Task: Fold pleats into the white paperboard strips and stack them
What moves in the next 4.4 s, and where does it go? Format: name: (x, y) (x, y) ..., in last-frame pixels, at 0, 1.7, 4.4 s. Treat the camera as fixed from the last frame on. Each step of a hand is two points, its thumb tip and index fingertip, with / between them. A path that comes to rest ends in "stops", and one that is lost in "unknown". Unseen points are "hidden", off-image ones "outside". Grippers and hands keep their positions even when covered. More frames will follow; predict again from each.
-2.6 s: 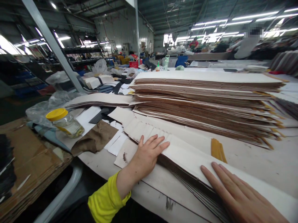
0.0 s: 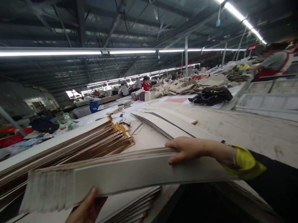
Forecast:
bundle of long white paperboard strips: (144, 168) (240, 119) (124, 123)
bundle of long white paperboard strips: (126, 204) hidden (110, 211)
right hand: (171, 164)/(171, 156) (236, 127)/(233, 127) (150, 141)/(148, 137)

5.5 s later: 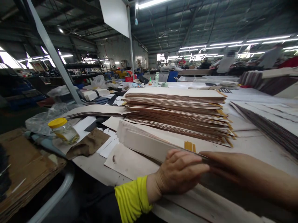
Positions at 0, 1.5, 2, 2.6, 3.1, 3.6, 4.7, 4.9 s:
bundle of long white paperboard strips: (191, 162) (170, 195) (197, 193) (214, 181) (213, 179) (212, 180) (211, 179) (210, 178)
left hand: (198, 179)/(206, 168) (151, 165)/(177, 183) (172, 166)/(173, 163) (167, 155)/(173, 166) (155, 137)/(155, 140) (158, 145)/(155, 148) (157, 146)/(157, 151) (155, 149)/(156, 153)

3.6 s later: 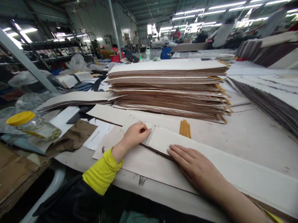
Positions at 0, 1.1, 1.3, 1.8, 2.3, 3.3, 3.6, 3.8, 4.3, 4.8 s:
bundle of long white paperboard strips: (207, 160) (205, 159) (205, 159) (203, 158) (202, 157) (194, 152) (191, 151) (191, 153) (193, 152) (187, 148)
left hand: (150, 130)/(147, 134) (149, 132)/(149, 137) (147, 136)/(148, 140) (145, 145)/(148, 147) (148, 144)/(146, 147) (141, 138)/(138, 140) (128, 130)/(130, 131) (130, 129)/(130, 132) (134, 131)/(131, 133) (131, 129)/(130, 132)
right hand: (181, 161)/(168, 151) (184, 163)/(170, 151) (183, 163)/(170, 151) (183, 164)/(170, 153) (183, 165)/(170, 153) (171, 157)/(161, 148) (170, 158)/(161, 148) (171, 159)/(161, 149) (171, 158)/(161, 148) (167, 155)/(157, 146)

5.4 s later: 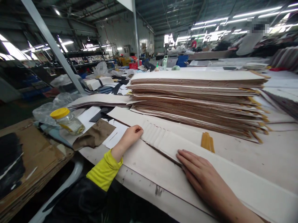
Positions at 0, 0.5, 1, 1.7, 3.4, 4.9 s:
bundle of long white paperboard strips: (212, 165) (215, 166) (213, 164) (227, 175) hidden hidden
left hand: (142, 131)/(142, 131) (145, 134)/(142, 136) (143, 132)/(141, 134) (196, 146)/(192, 141) unknown
right hand: (186, 169)/(177, 156) (187, 168)/(177, 156) (181, 166)/(173, 153) (227, 162)/(224, 158) unknown

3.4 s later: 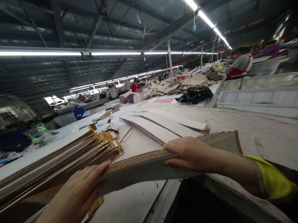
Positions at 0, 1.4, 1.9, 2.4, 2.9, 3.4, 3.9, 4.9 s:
bundle of long white paperboard strips: (149, 166) hidden (131, 121) stops
small bundle of yellow-tipped white strips: (95, 206) (95, 206) (95, 206) (95, 206) outside outside outside outside
thin bundle of yellow-tipped white strips: (47, 152) (47, 152) (47, 152) (47, 152) (47, 152) (47, 152) (47, 152) (30, 164)
left hand: (112, 172)/(116, 156) (169, 164)/(171, 160) (170, 166)/(170, 163) (163, 196)/(165, 182) (59, 221)/(58, 219) (68, 215)/(63, 216) (71, 217)/(72, 200) (68, 222)/(72, 204)

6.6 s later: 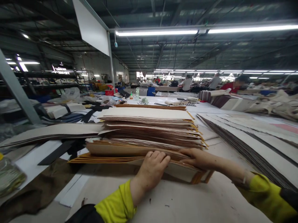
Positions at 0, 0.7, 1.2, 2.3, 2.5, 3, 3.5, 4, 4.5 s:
small bundle of yellow-tipped white strips: (135, 167) (135, 165) (145, 167) (143, 163) (155, 168) (148, 167) (145, 167) (143, 167) (140, 165)
thin bundle of yellow-tipped white strips: (147, 151) (147, 152) (153, 162) hidden hidden hidden hidden hidden hidden
single white strip with yellow underside: (147, 113) (145, 113) (158, 152) hidden hidden hidden hidden hidden hidden
left hand: (165, 165)/(171, 157) (163, 169)/(167, 153) (170, 175)/(172, 164) (152, 167)/(154, 153) (155, 173)/(156, 153) (159, 172)/(158, 152) (159, 175)/(159, 159) (159, 176)/(159, 160) (159, 177)/(159, 161)
right hand: (180, 163)/(176, 159) (188, 113)/(189, 108) (213, 167)/(207, 166) (206, 180)/(196, 163) (206, 183)/(198, 165) (256, 169)/(232, 159) (247, 162)/(223, 153) (224, 168)/(227, 175) outside

